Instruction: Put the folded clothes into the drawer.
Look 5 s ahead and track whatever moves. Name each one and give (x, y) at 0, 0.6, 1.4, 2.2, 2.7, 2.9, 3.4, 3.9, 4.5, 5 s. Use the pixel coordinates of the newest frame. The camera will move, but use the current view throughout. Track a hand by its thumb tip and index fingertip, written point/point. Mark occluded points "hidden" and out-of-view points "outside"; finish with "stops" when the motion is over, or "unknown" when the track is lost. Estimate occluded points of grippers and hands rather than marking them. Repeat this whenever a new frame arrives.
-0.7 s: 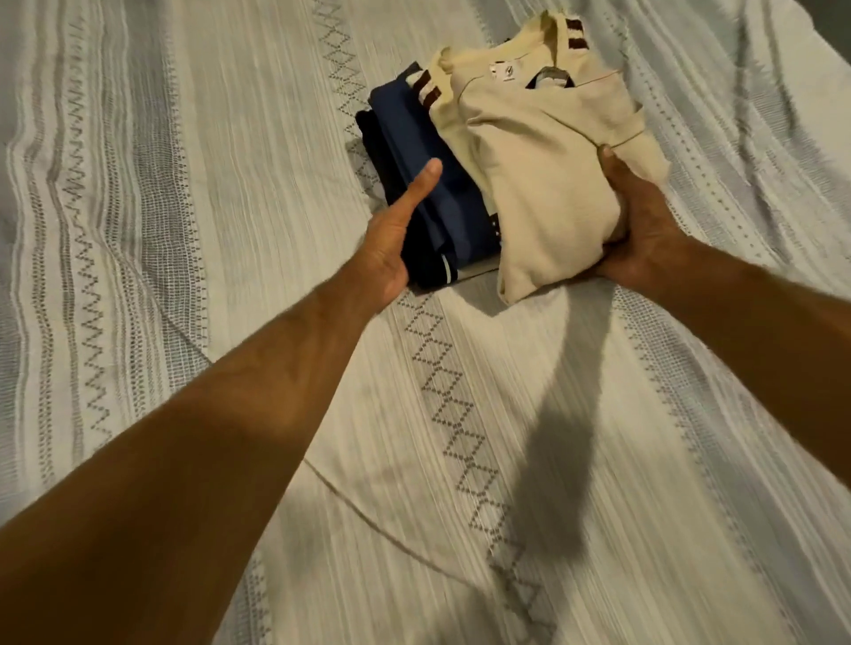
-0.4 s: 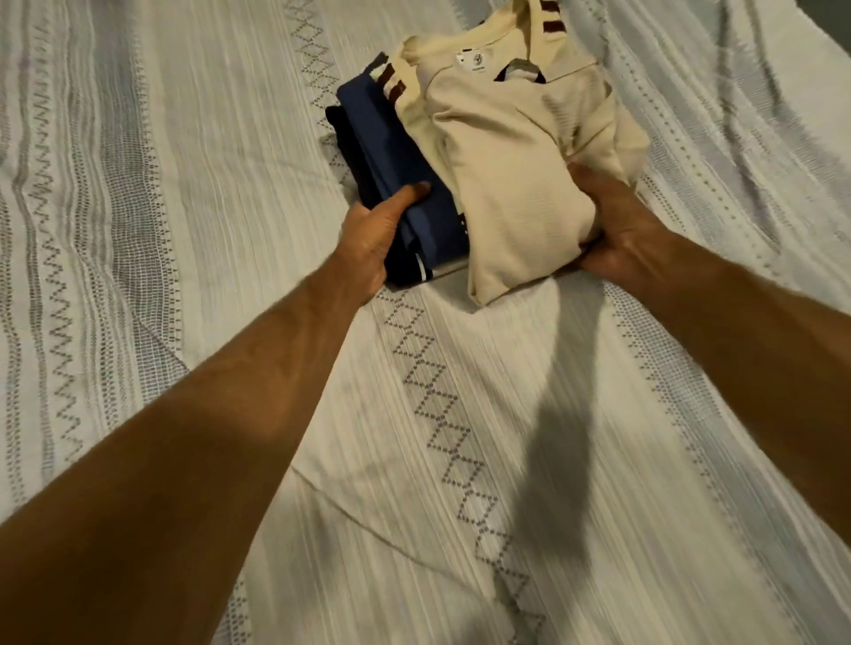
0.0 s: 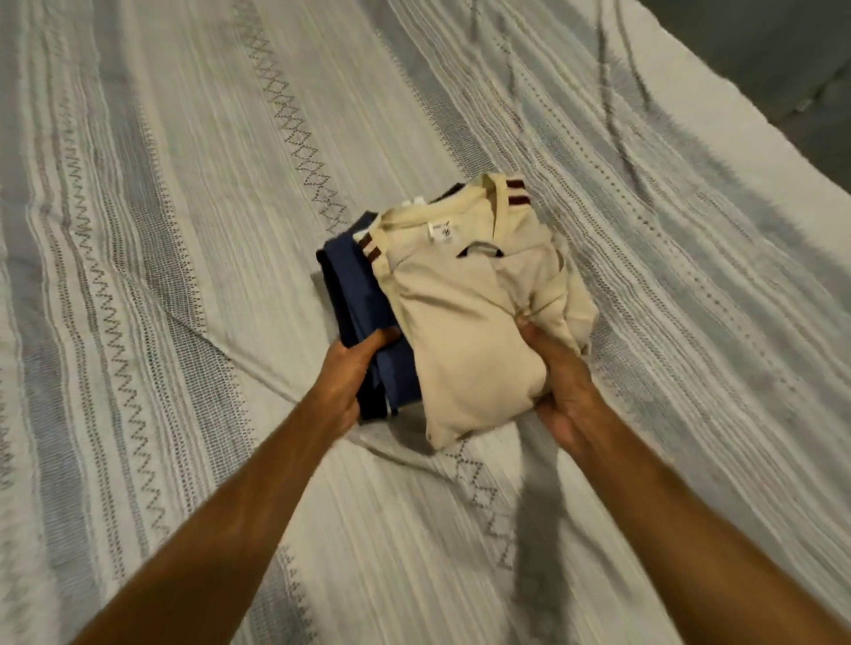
stack of folded shirts, beige on top: (455, 313) (506, 536) outside hidden outside outside outside stops
left hand: (396, 333)/(386, 324) (454, 575)/(417, 510) unknown
right hand: (514, 322)/(513, 318) (613, 540)/(604, 498) unknown

